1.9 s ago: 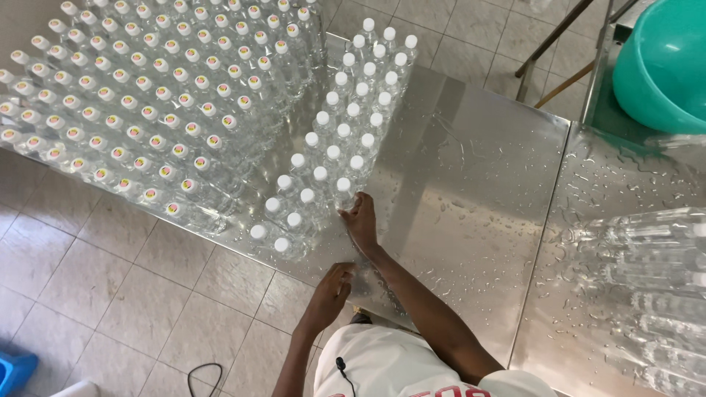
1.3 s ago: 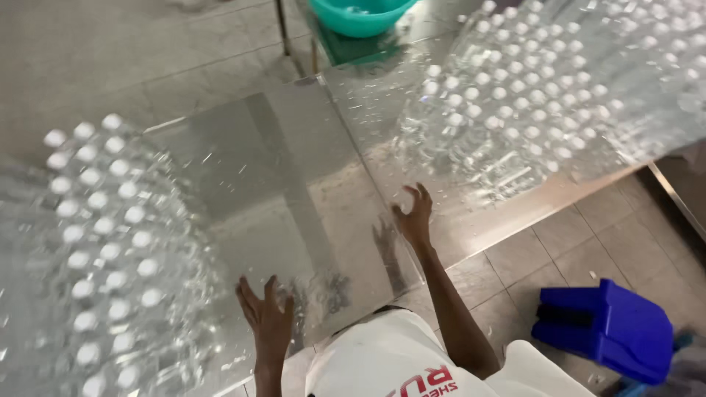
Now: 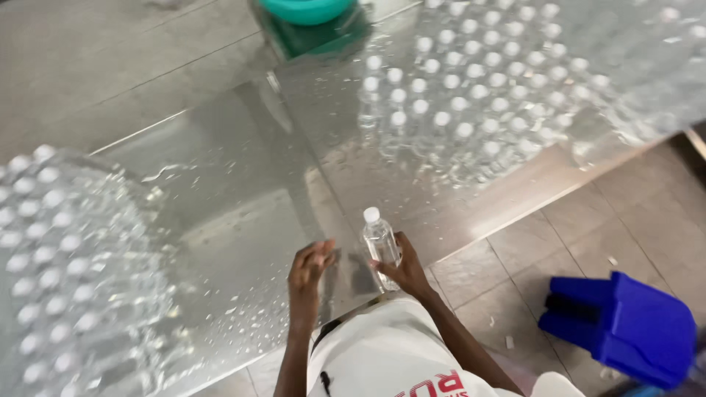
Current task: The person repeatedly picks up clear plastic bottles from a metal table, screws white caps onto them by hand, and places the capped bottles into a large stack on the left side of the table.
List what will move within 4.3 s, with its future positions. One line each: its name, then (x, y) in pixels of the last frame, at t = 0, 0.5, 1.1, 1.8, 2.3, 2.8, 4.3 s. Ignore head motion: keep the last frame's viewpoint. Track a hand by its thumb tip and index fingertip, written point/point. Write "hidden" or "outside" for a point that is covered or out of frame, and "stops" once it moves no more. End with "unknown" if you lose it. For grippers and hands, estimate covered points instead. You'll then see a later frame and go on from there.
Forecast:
clear plastic bottle with white cap: (382, 247) (290, 325) (246, 324) (246, 340) (240, 339) (255, 340) (240, 342)
left hand: (321, 262)/(323, 244) (225, 290)/(223, 277) (185, 303)/(173, 308) (151, 328)/(154, 341) (162, 346)/(156, 362) (172, 328)/(172, 346) (163, 355)/(154, 367)
right hand: (372, 263)/(385, 235) (297, 298)/(278, 337) (288, 337)/(280, 292) (302, 332)/(288, 300) (288, 322)/(277, 281) (312, 307)/(293, 296) (284, 306)/(278, 303)

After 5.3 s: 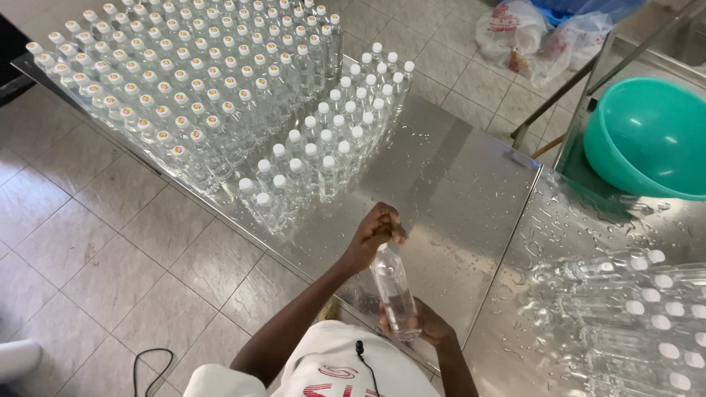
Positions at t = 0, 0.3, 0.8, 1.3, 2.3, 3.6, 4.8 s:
clear plastic bottle with white cap: (394, 290) (365, 275) (322, 217) (315, 205) (319, 198) stops
clear plastic bottle with white cap: hidden hidden hidden hidden hidden outside (435, 307)
left hand: (391, 232)/(397, 223) (371, 283)/(358, 238) (334, 232)/(321, 206) (325, 219)/(309, 216) (337, 237)/(325, 224) (465, 344)/(461, 326) (395, 288)/(398, 273)
right hand: (411, 330)/(385, 305) (357, 301)/(365, 273) (339, 258)/(353, 242) (388, 289)/(391, 278) (413, 292)/(411, 283) (565, 381)/(590, 391) (427, 320)/(424, 314)

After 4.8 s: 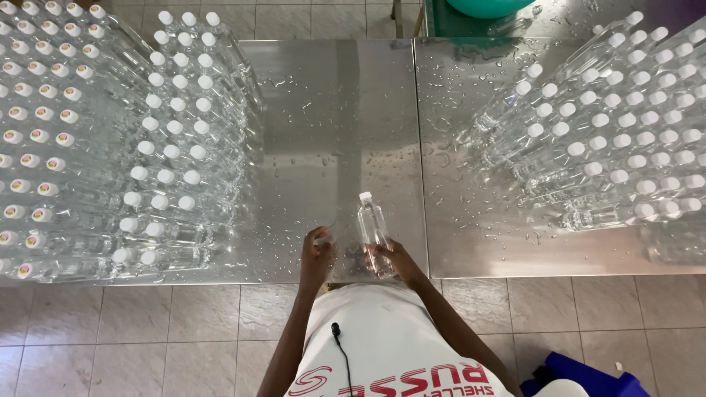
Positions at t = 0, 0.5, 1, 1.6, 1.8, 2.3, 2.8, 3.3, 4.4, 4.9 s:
clear plastic bottle with white cap: (375, 235) (371, 217) (364, 226) (366, 266) (369, 268) (367, 217) (352, 250) (367, 242) (331, 290) (314, 263)
left hand: (329, 244)/(325, 228) (317, 226)/(319, 211) (319, 209)/(323, 182) (331, 211)/(340, 181) (338, 215)/(340, 205) (369, 247)/(356, 188) (370, 276)/(369, 234) (376, 270)/(371, 233) (344, 296)/(358, 291) (336, 261)/(325, 238)
right hand: (372, 251)/(370, 246) (360, 245)/(375, 224) (361, 252)/(380, 219) (381, 272)/(362, 272) (390, 255)/(358, 286) (358, 261)/(363, 223) (385, 238)/(371, 220) (390, 227)/(379, 213) (373, 282)/(382, 254) (346, 227)/(363, 237)

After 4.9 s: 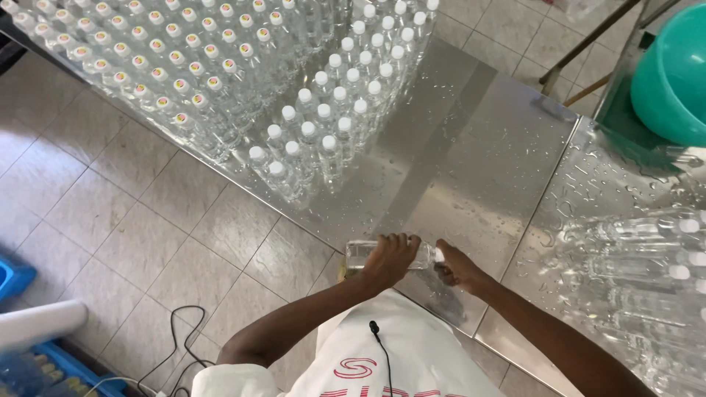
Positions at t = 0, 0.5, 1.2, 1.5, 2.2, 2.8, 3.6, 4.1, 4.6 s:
clear plastic bottle with white cap: (392, 257) (335, 201) (314, 185) (327, 179) stops
clear plastic bottle with white cap: (692, 394) (692, 394) (692, 394) (692, 394) (692, 394) (685, 394) (478, 280) (474, 259) (543, 251)
left hand: (407, 267)/(411, 242) (358, 213)/(336, 187) (326, 198)/(306, 193) (316, 198)/(309, 194) (422, 254)/(418, 236) (463, 285)/(456, 262) (418, 261)/(417, 245) (419, 254)/(419, 241) (483, 253)/(485, 236)
right hand: (434, 244)/(446, 262) (413, 228)/(413, 256) (410, 268)/(409, 279) (459, 323)/(451, 304) (611, 341)/(638, 349) (668, 372)/outside (474, 277)/(465, 272) (460, 264)/(472, 251) (515, 257)/(549, 239)

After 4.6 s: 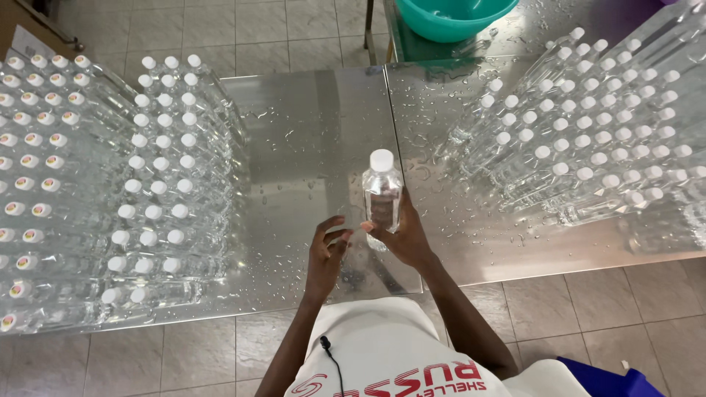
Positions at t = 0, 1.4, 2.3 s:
clear plastic bottle with white cap: (382, 201) (345, 238) (328, 302)
left hand: (345, 234)/(343, 218) (359, 262)/(348, 232) (337, 326)/(348, 281)
right hand: (363, 221)/(384, 186) (376, 229)/(366, 205) (364, 294)/(371, 268)

